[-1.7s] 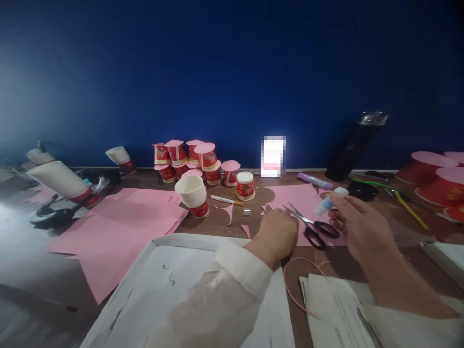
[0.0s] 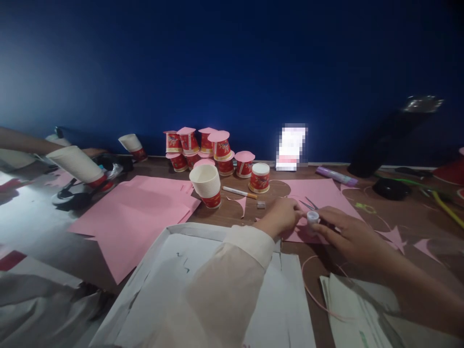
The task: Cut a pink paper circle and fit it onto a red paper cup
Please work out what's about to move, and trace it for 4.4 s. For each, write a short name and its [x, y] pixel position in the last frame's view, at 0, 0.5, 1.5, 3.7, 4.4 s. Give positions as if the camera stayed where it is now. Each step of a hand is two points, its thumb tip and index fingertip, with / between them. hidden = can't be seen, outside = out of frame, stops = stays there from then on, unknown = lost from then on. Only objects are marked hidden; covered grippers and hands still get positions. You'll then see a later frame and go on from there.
blue and white glue stick: [312, 218] [311, 216] [324, 214] hidden [319, 220]
right hand: [312, 220]/[316, 228] [308, 219]/[302, 219] [321, 206]/[324, 214] unknown

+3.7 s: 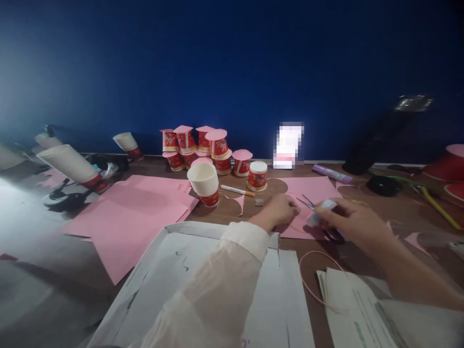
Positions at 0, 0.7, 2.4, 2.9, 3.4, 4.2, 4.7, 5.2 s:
blue and white glue stick: hidden [316, 216] [364, 203] hidden hidden [312, 213] [309, 213] [313, 211]

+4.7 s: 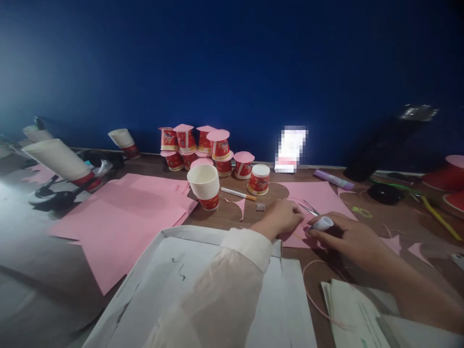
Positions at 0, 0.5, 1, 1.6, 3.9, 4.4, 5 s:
blue and white glue stick: [320, 224] [325, 221] [329, 218] [323, 221] [355, 187] stops
pink paper circle: [302, 229] [303, 230] [304, 232] [303, 231] [306, 231] [312, 218] [323, 201]
left hand: [300, 219]/[301, 224] [301, 218]/[302, 223] [299, 218]/[301, 222] [301, 218]/[301, 221] [301, 218]/[302, 221] [314, 204]/[312, 206] [308, 196]/[299, 183]

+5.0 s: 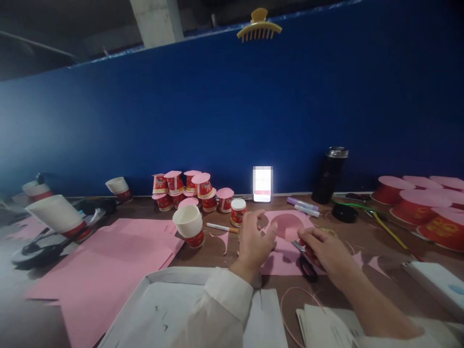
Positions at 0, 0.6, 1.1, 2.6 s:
pink paper circle: [286, 227] [283, 232] [264, 218] [252, 209]
black-handled scissors: [304, 258] [304, 258] [302, 251] [285, 248]
left hand: [273, 224]/[266, 213] [278, 228]/[269, 233] [261, 224]/[258, 224] [249, 216]/[250, 215]
right hand: [296, 228]/[301, 243] [297, 229]/[299, 241] [304, 254]/[303, 242] [279, 258]/[278, 243]

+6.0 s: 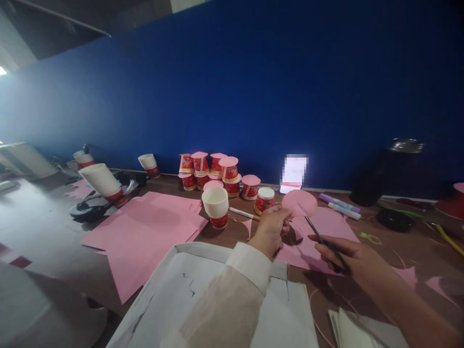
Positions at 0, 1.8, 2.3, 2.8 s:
pink paper circle: [299, 204] [297, 204] [315, 236] [310, 240]
black-handled scissors: [324, 244] hidden hidden [359, 253]
left hand: [299, 206]/[287, 212] [294, 207]/[287, 210] [310, 233]/[304, 233] [309, 250]/[307, 241]

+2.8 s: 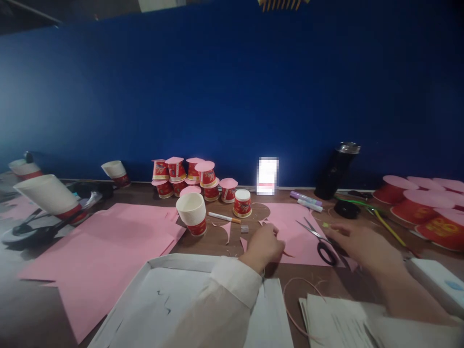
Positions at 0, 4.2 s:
left hand: [282, 245]/[281, 236] [283, 229]/[282, 233]

